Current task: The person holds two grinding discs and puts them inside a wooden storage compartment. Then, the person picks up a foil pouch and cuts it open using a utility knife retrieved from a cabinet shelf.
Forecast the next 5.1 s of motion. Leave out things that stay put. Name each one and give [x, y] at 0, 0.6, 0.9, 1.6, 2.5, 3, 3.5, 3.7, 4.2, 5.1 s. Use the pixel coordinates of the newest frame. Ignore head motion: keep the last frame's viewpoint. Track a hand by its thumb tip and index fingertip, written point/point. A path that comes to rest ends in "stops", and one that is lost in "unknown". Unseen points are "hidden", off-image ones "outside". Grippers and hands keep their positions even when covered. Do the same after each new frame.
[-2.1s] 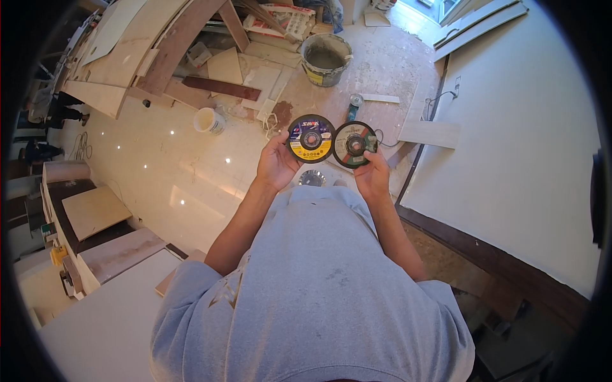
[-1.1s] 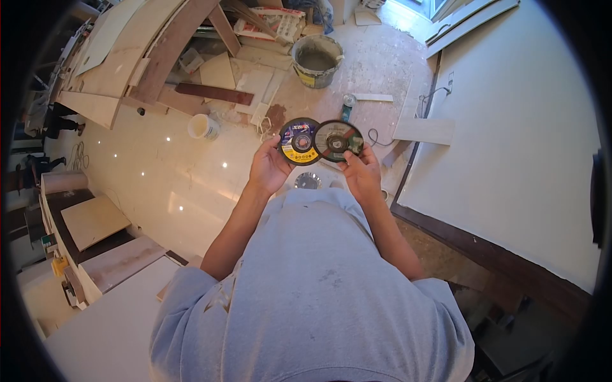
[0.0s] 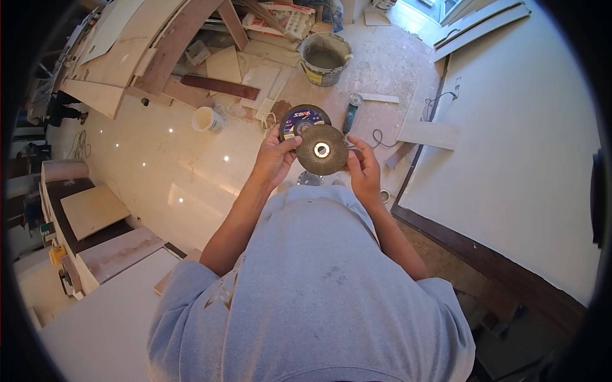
purple and yellow grinding disc: [305, 129] [303, 131] [318, 142] [328, 143] [319, 139] [299, 130] [301, 133] [301, 133] stops
green and white grinding disc: [322, 150] [322, 151] [333, 151] [339, 149] [341, 144] [349, 142] [350, 144] stops
left hand: [300, 137]/[297, 122] [293, 135]/[292, 122] [308, 153]/[319, 142] [318, 147]/[311, 124] [296, 139]/[301, 138] [276, 132]/[281, 132] [280, 134]/[283, 132] [282, 136]/[283, 133] [285, 138]/[285, 133] unknown
right hand: [349, 155]/[348, 140] [341, 159]/[337, 148] [348, 157]/[345, 148] [355, 156]/[352, 146] [357, 153]/[355, 141] [367, 153]/[365, 139] [367, 156]/[366, 144] stops

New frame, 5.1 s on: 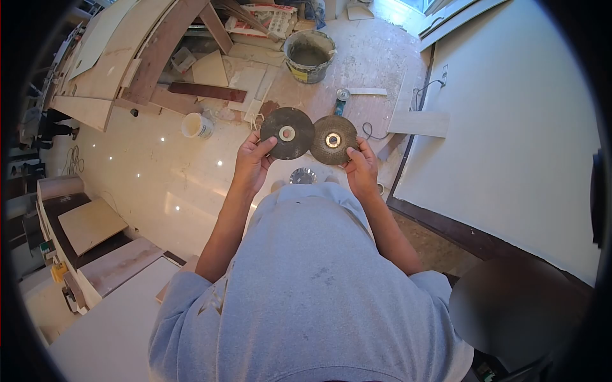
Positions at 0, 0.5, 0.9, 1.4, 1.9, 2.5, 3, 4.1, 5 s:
purple and yellow grinding disc: [287, 133] [288, 134] [290, 135] [292, 137] [288, 140] [300, 154] [303, 156] [303, 152] [303, 150]
right hand: [350, 149]/[350, 138] [351, 147]/[348, 136] [350, 147]/[347, 135] [350, 148]/[347, 135] [346, 150]/[345, 137] [342, 150]/[344, 134] [337, 153]/[342, 135] unknown

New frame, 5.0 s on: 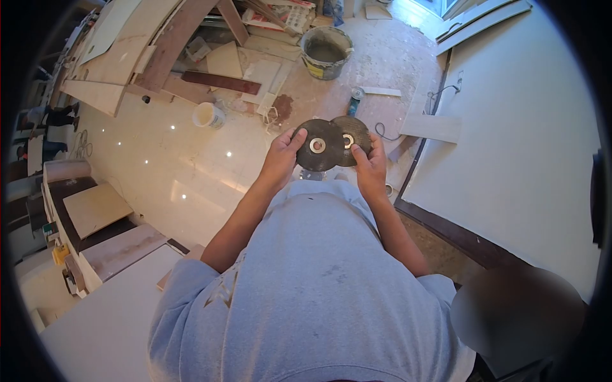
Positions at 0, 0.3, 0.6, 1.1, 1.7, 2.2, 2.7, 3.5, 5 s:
purple and yellow grinding disc: [318, 145] [316, 132] [335, 142] [332, 147] [309, 126] [312, 129] [312, 131] [314, 131] [349, 167]
green and white grinding disc: [347, 141] [346, 140] [339, 134] [344, 139] [359, 133] [356, 140] [354, 139] [354, 139] [371, 144]
left hand: [304, 130]/[314, 129] [300, 129]/[311, 125] [321, 160]/[342, 150] [312, 149]/[312, 131] [294, 138]/[298, 132] [297, 141]/[299, 134] [297, 142]/[299, 135] [299, 140]/[302, 134] [343, 165]/[343, 167]
right hand: [354, 145]/[361, 132] [353, 146]/[355, 129] [368, 139]/[346, 136] [352, 149]/[346, 154] [363, 148]/[376, 126] [362, 151]/[365, 136] [361, 149]/[365, 135] [369, 143]/[365, 132] [369, 154]/[370, 142]

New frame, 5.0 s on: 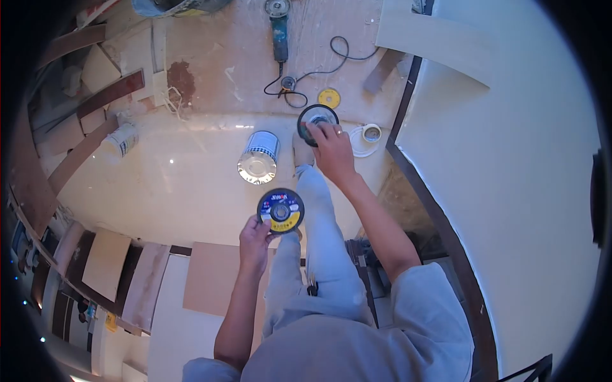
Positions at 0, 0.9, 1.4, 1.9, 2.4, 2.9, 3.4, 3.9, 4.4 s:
purple and yellow grinding disc: [280, 211] [282, 226] [250, 251] [246, 313] [335, 338] [425, 352] [412, 323] [408, 331] [390, 335]
green and white grinding disc: [318, 125] [342, 152] [325, 160] [313, 279] [347, 356] [418, 354] [427, 358] [429, 361] [415, 364]
left hand: [268, 220]/[270, 215] [271, 227]/[274, 223] [233, 243]/[239, 235] [237, 315]/[246, 299] [345, 337]/[341, 336] [426, 354]/[425, 350] [415, 325]/[424, 317] [408, 332]/[413, 328] [390, 336]/[393, 333]
right hand: [317, 147]/[313, 125] [336, 159]/[343, 146] [322, 166]/[326, 160] [314, 284]/[320, 265] [338, 357]/[342, 359] [411, 356]/[418, 355] [421, 362]/[422, 358] [422, 365]/[425, 360] [409, 368]/[415, 363]

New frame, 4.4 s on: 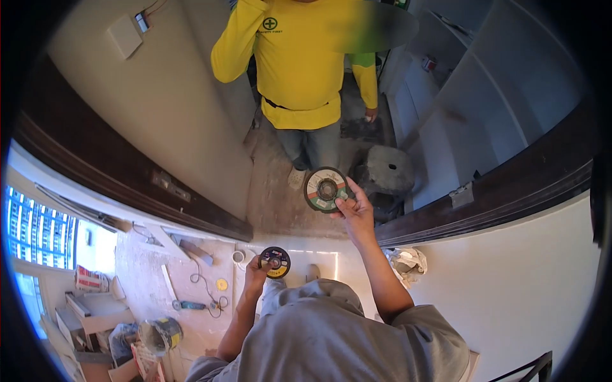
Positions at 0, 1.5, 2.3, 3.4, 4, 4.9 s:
purple and yellow grinding disc: [274, 262] outside outside outside outside hidden
green and white grinding disc: [327, 190] [177, 371] outside outside hidden hidden
left hand: [273, 264]/[271, 259] outside outside outside unknown
right hand: [337, 199]/[346, 179] [181, 370]/[176, 364] outside outside unknown

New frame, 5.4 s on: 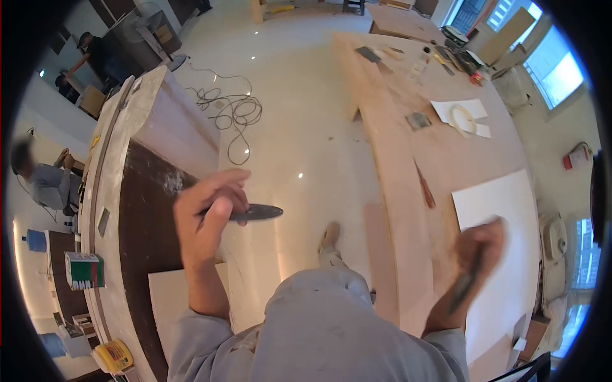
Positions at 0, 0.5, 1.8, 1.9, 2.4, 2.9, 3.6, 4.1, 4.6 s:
purple and yellow grinding disc: [244, 212] outside hidden hidden [234, 1] [208, 2] outside outside [182, 4]
green and white grinding disc: [464, 285] outside outside outside outside outside outside outside [173, 5]
black-framed eyeglasses: hidden hidden [257, 2] outside outside outside outside outside [177, 7]
left hand: [225, 201]/[242, 187] outside [252, 7]/[249, 10] [250, 4]/[248, 6] outside/[234, 1] outside/[209, 2] outside outside [178, 5]/[181, 6]
right hand: [493, 243]/[475, 238] outside outside outside outside outside outside outside [170, 4]/[170, 6]

